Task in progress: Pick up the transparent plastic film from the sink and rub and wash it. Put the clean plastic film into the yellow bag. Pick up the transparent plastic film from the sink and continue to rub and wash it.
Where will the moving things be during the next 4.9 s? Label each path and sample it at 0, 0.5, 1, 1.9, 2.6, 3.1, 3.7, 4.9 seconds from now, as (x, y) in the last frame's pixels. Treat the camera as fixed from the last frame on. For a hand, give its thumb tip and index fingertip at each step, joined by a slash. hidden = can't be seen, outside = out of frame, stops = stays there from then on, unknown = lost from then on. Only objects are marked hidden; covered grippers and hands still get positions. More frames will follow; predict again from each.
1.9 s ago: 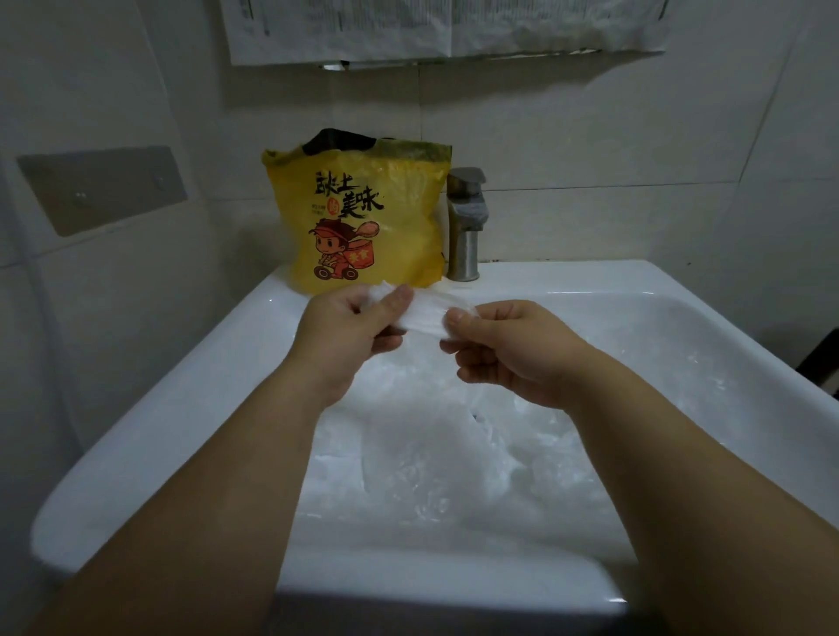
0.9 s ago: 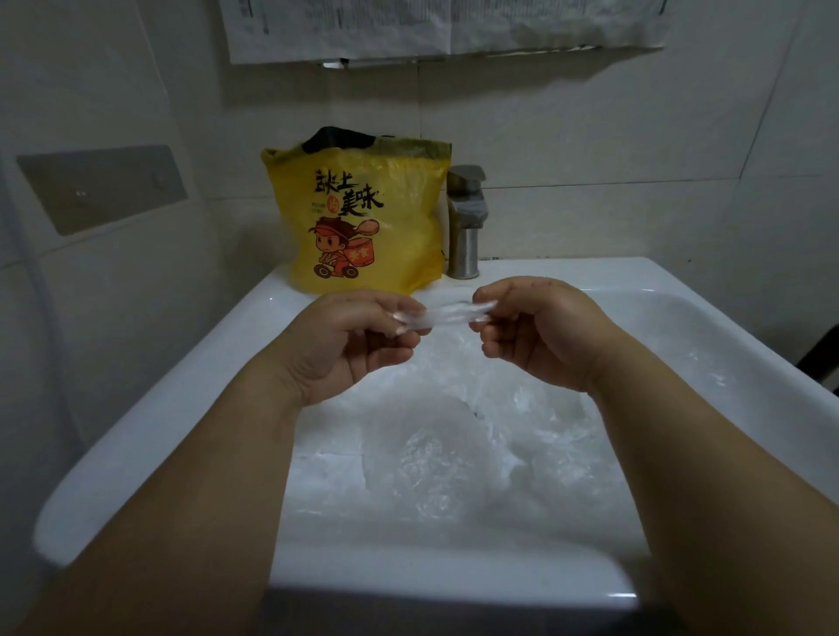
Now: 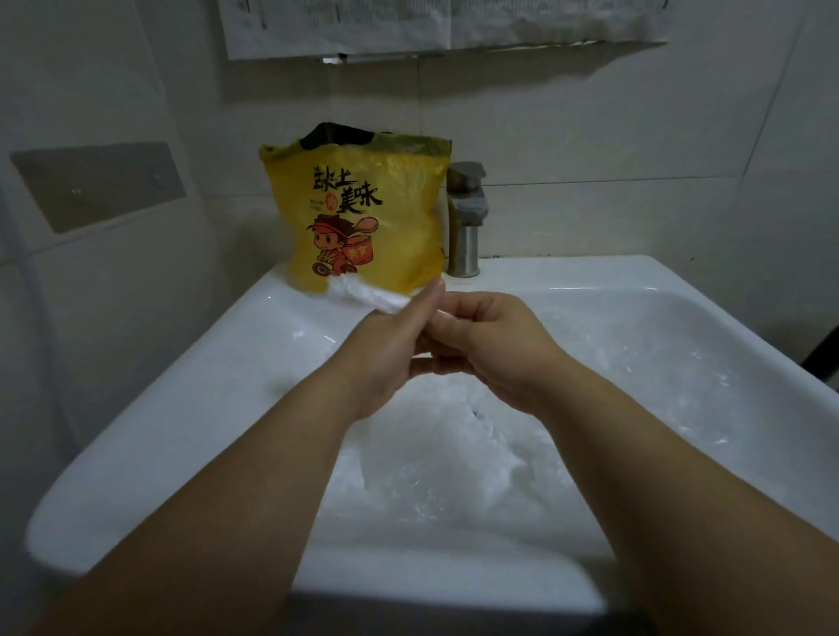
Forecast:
transparent plastic film: (380, 299) (418, 304) (424, 286) (405, 88) hidden hidden hidden hidden
transparent plastic film: (430, 452) (430, 452) (430, 452) (430, 452) (430, 452) (430, 452) (443, 355) (406, 344)
left hand: (446, 281)/(473, 308) (396, 277)/(388, 298) (387, 264)/(388, 261) (337, 130)/(336, 113) (330, 113)/(323, 87) (404, 342)/(408, 330) (420, 357)/(420, 348) (354, 321)/(334, 326)
right hand: (420, 309)/(402, 313) (444, 312)/(437, 321) (458, 285)/(442, 284) (443, 44)/(438, 39) (429, 76)/(420, 85) (421, 420)/(436, 378) (484, 299)/(469, 320) (481, 280)/(464, 301)

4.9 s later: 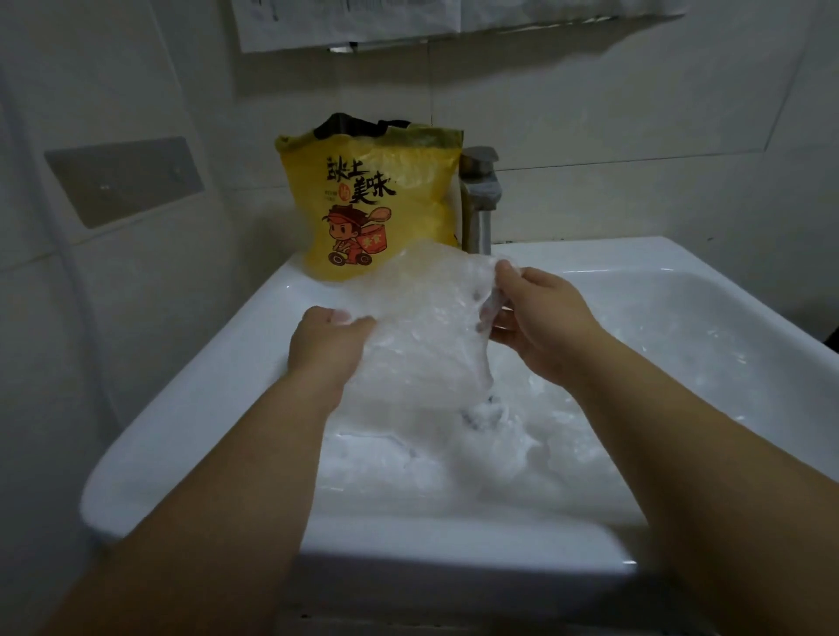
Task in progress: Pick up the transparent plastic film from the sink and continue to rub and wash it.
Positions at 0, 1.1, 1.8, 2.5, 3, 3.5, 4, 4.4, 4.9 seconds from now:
transparent plastic film: (422, 328) (430, 338) (428, 342) (451, 348) (462, 362) (452, 360) (450, 329) (436, 325) (432, 315)
left hand: (371, 307)/(351, 312) (408, 311)/(395, 268) (449, 345)/(419, 252) (390, 281)/(410, 281) (390, 357)/(369, 370) (444, 306)/(439, 317) (393, 278)/(411, 290) (387, 298)/(384, 276) (381, 279)/(383, 274)
right hand: (495, 263)/(479, 284) (469, 333)/(459, 325) (458, 377)/(422, 361) (510, 290)/(512, 296) (485, 270)/(490, 280) (468, 263)/(490, 256) (515, 274)/(506, 286) (485, 306)/(485, 274) (504, 263)/(494, 265)

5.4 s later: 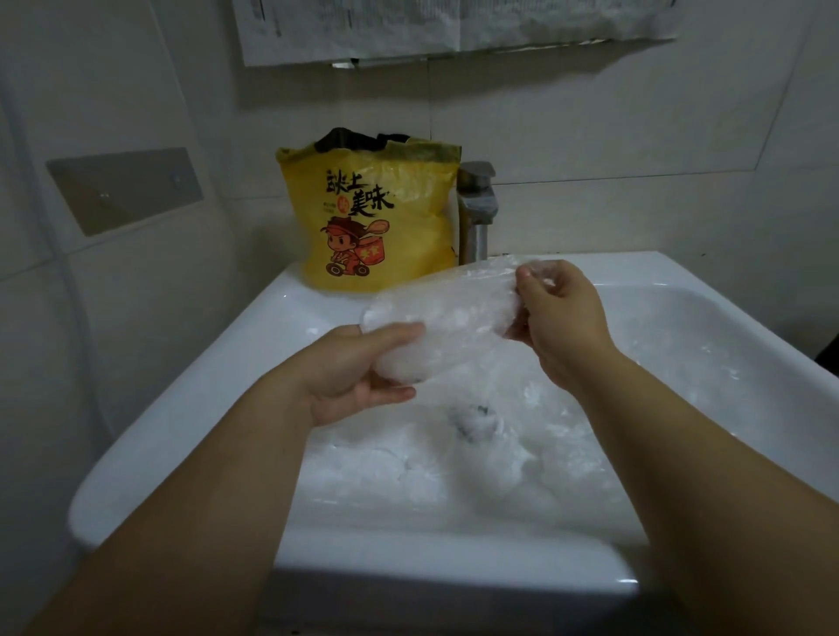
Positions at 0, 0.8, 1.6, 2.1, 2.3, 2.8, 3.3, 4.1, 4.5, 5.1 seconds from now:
transparent plastic film: (443, 319) (400, 307) (383, 290) (383, 322) (387, 314) (423, 321) (418, 340) (436, 320) (444, 322) (429, 341)
left hand: (422, 330)/(426, 329) (344, 271)/(350, 263) (381, 284)/(395, 287) (376, 308)/(395, 308) (387, 323)/(405, 319) (422, 313)/(447, 306) (412, 316)/(415, 299) (406, 313)/(422, 308) (412, 335)/(435, 310) (406, 331)/(420, 340)
right hand: (525, 263)/(519, 262) (439, 366)/(445, 376) (435, 348)/(437, 353) (405, 351)/(380, 328) (398, 340)/(388, 340) (441, 318)/(450, 341) (420, 313)/(441, 299) (452, 324)/(446, 311) (476, 332)/(462, 313) (449, 331)/(440, 338)

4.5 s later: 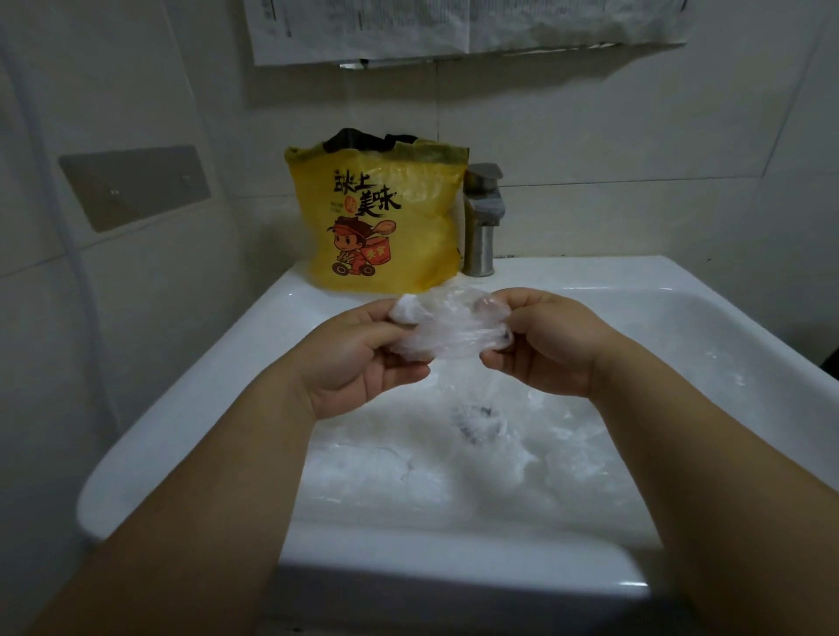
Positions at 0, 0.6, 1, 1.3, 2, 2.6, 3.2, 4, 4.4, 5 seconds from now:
transparent plastic film: (450, 323) (435, 341) (441, 333) (444, 327) (443, 324) (379, 294) (426, 315) (441, 318) (441, 307) (433, 302)
left hand: (418, 335)/(441, 310) (413, 331)/(426, 340) (431, 352)/(439, 329) (431, 341)/(438, 314) (421, 321)/(424, 322) (444, 293)/(472, 315) (407, 308)/(407, 315) (410, 348)/(429, 313) (412, 299)/(426, 305) (415, 297)/(417, 283)
right hand: (482, 333)/(468, 314) (455, 331)/(446, 338) (455, 344)/(449, 302) (458, 338)/(456, 293) (461, 315)/(474, 333) (418, 317)/(407, 339) (456, 311)/(448, 323) (465, 331)/(459, 298) (460, 297)/(460, 320) (458, 311)/(470, 285)

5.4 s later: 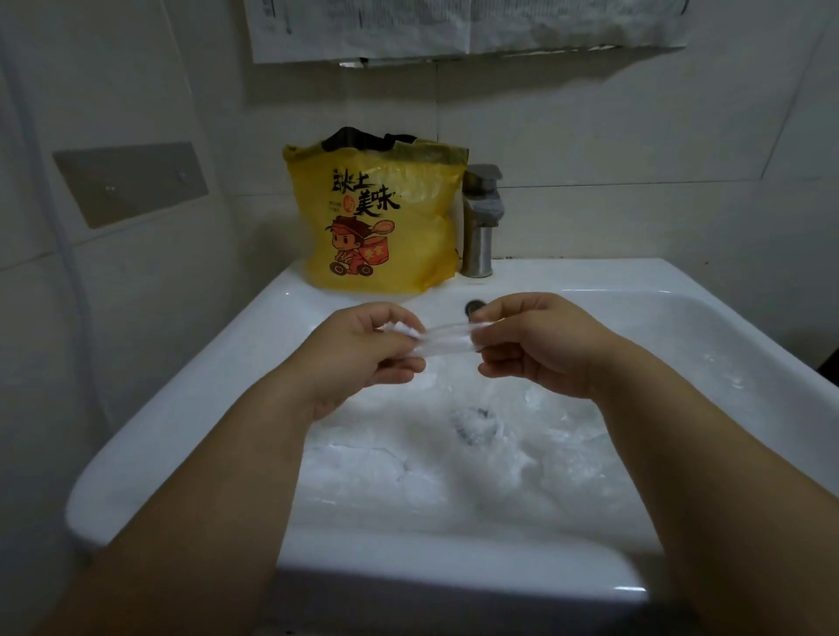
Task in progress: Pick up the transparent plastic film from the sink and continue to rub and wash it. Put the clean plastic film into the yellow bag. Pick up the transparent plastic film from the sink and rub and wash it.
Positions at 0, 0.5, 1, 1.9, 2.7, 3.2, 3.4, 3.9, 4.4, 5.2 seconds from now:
transparent plastic film: (443, 338) (437, 324) (424, 306) (429, 317) (344, 58) hidden hidden hidden hidden hidden
transparent plastic film: hidden hidden hidden hidden hidden hidden hidden (354, 404) (356, 423) (444, 329)
left hand: (418, 338)/(427, 330) (400, 326)/(420, 323) (406, 304)/(401, 286) (401, 300)/(401, 314) (303, 18)/(305, 26) (347, 152)/(339, 172) (329, 93)/(339, 141) (351, 262)/(359, 275) (378, 367)/(382, 368) (443, 303)/(442, 299)
right hand: (465, 336)/(466, 323) (476, 314)/(462, 312) (458, 333)/(450, 328) (460, 327)/(457, 335) (436, 83)/(446, 71) (376, 154)/(380, 146) (386, 155)/(392, 135) (394, 272)/(392, 264) (384, 444)/(386, 391) (472, 290)/(494, 315)

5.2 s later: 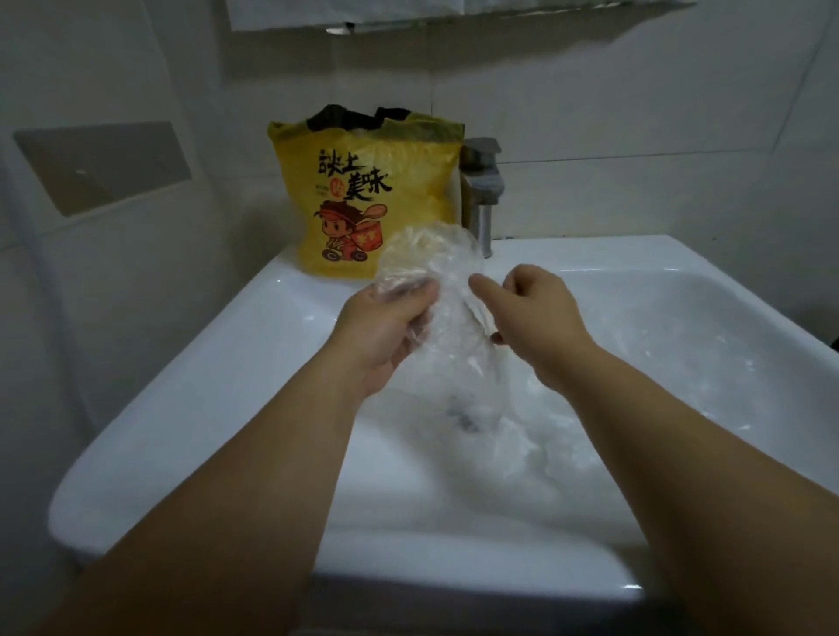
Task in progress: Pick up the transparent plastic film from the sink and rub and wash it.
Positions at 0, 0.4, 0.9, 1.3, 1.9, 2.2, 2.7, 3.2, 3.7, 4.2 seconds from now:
transparent plastic film: (443, 315) (448, 323) (456, 323) (465, 353) (438, 292) (464, 270) (490, 305) (450, 335) (442, 312) (454, 325)
left hand: (442, 286)/(440, 282) (430, 259)/(440, 271) (422, 258)/(430, 264) (425, 249)/(446, 274) (395, 274)/(405, 276) (384, 259)/(399, 241) (441, 316)/(432, 329) (382, 247)/(382, 275) (370, 254)/(366, 248) (386, 289)/(375, 266)
right hand: (472, 273)/(496, 299) (460, 291)/(446, 271) (474, 261)/(463, 281) (493, 251)/(477, 273) (486, 276)/(493, 233) (501, 273)/(532, 226) (544, 251)/(550, 230) (495, 256)/(507, 272) (512, 276)/(515, 240) (526, 290)/(526, 259)

